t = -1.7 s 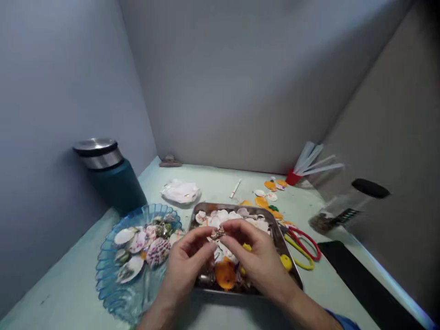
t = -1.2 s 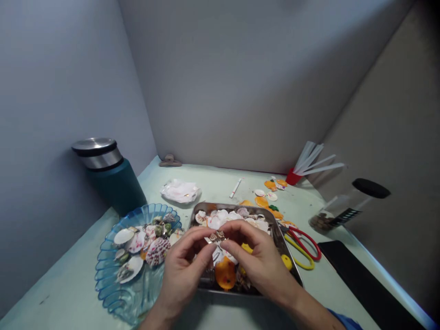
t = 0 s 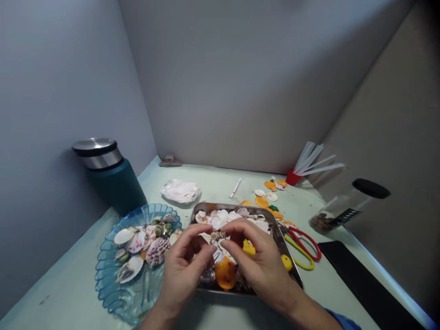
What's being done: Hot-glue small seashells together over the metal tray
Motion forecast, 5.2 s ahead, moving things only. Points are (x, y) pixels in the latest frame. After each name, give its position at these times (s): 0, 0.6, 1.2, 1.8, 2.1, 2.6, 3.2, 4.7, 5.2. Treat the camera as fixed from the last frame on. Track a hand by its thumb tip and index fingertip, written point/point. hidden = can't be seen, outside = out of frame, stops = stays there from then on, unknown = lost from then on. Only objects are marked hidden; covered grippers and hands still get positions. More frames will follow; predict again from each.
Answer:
small brown-and-white seashell cluster: (217, 236) (217, 236) (220, 238) (219, 236) (180, 233) (130, 253) hidden hidden hidden
yellow hot glue gun: (250, 248) (250, 248) (250, 248) (250, 248) (250, 248) (250, 248) (250, 248) (274, 227) (286, 225)
left hand: (212, 243)/(210, 231) (211, 238)/(208, 239) (218, 243)/(213, 242) (212, 238)/(211, 240) (171, 241)/(172, 241) (120, 256)/(123, 255) (121, 263)/(125, 259) (220, 235)/(222, 238) (210, 240)/(214, 243)
right hand: (226, 241)/(223, 236) (228, 242)/(223, 228) (225, 238)/(223, 242) (226, 234)/(222, 235) (235, 231)/(230, 225) (233, 235)/(228, 233) (234, 236)/(229, 238) (268, 240)/(268, 232) (279, 238)/(282, 253)

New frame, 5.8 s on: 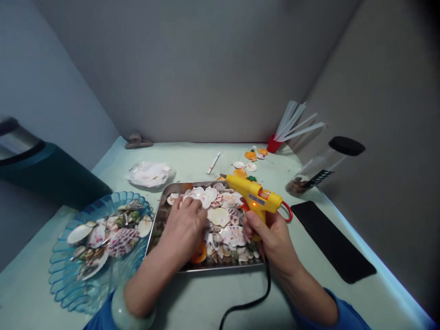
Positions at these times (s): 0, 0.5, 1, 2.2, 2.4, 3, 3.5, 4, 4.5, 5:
yellow hot glue gun: (256, 197) (254, 196) hidden (251, 197) (252, 197) (251, 198) (251, 198) (251, 198) (253, 198) (232, 215)
large orange scallop shell: (200, 254) (200, 254) (200, 254) (200, 254) (200, 254) (200, 254) (201, 246) (221, 217) stops
left hand: (202, 221)/(205, 221) (211, 228)/(216, 229) (216, 226)/(218, 229) (193, 226)/(197, 223) (184, 227)/(188, 227) (196, 226)/(200, 227) (198, 247)/(195, 243) (221, 222)/(216, 212) (192, 233)/(195, 235) (176, 210)/(175, 211)

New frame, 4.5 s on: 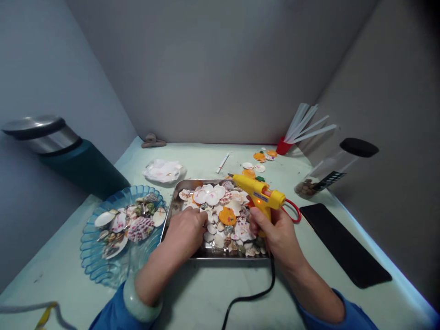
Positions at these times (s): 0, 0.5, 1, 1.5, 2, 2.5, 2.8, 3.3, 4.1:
yellow hot glue gun: (260, 194) (239, 211) (225, 208) (226, 232) (226, 232) (226, 232) (226, 232) (226, 232) (235, 219)
left hand: (201, 226)/(204, 228) (188, 202)/(187, 203) (171, 198)/(172, 196) (163, 196)/(164, 194) (160, 196)/(160, 192) (164, 198)/(163, 195) (175, 204)/(177, 199) (190, 224)/(200, 226) (186, 224)/(192, 228)
right hand: (251, 207)/(251, 209) (247, 221)/(243, 206) (218, 231)/(218, 228) (186, 222)/(188, 222) (201, 210)/(201, 210) (181, 212)/(184, 212) (186, 211)/(182, 216) (202, 226)/(201, 230) (246, 230)/(242, 216)

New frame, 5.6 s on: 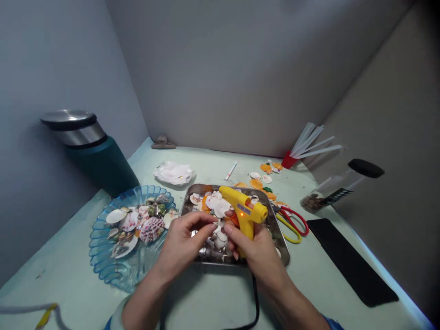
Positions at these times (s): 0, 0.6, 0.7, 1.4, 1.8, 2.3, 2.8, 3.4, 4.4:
yellow hot glue gun: (245, 209) (282, 207) (283, 208) (281, 210) (259, 208) (253, 207) (262, 207) (262, 206) (267, 208)
small silver metal hair clip: hidden hidden hidden (207, 226) (223, 241) (226, 234) (228, 232) hidden hidden
left hand: (214, 225)/(216, 225) (202, 233)/(202, 241) (203, 236)/(203, 244) (204, 225)/(204, 231) (227, 237)/(222, 241) (227, 231)/(225, 238) (229, 229)/(226, 230) (197, 224)/(203, 222) (202, 218)/(203, 226)
right hand: (226, 223)/(227, 215) (262, 216)/(262, 209) (262, 218)/(262, 210) (262, 218)/(261, 211) (238, 225)/(236, 220) (233, 225)/(233, 213) (238, 223)/(240, 213) (239, 222)/(242, 213) (244, 219)/(245, 214)

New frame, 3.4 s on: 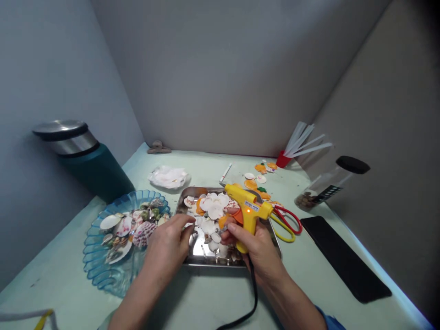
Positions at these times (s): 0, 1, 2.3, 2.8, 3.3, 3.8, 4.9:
yellow hot glue gun: (250, 206) (255, 208) (246, 211) (245, 211) (252, 209) hidden (225, 248)
small silver metal hair clip: hidden hidden (215, 240) (217, 234) (203, 221) (199, 216) (194, 216)
left hand: (189, 226)/(196, 224) (195, 220)/(196, 228) (219, 234)/(221, 228) (219, 230)/(219, 230) (202, 224)/(203, 225) (199, 216)/(194, 218) (191, 213)/(189, 219)

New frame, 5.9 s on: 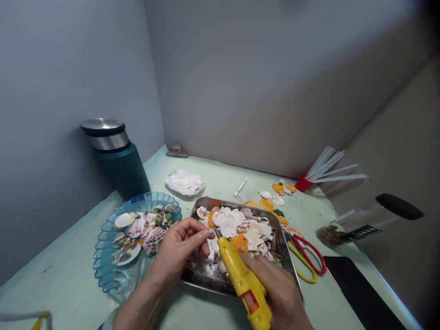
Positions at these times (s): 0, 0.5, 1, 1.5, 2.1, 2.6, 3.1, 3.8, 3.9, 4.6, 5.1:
yellow hot glue gun: (241, 276) (243, 275) (241, 280) (243, 277) (243, 278) (241, 279) (242, 280) (264, 252) (268, 249) (266, 258) (266, 258)
right hand: (249, 284)/(239, 260) (248, 283)/(241, 259) (245, 287)/(238, 261) (250, 283)/(240, 259) (249, 284)/(239, 260) (250, 284)/(239, 261) (248, 285)/(239, 261) (282, 267)/(268, 244) (278, 265)/(272, 242) (218, 257)/(222, 261) (219, 254)/(218, 258)

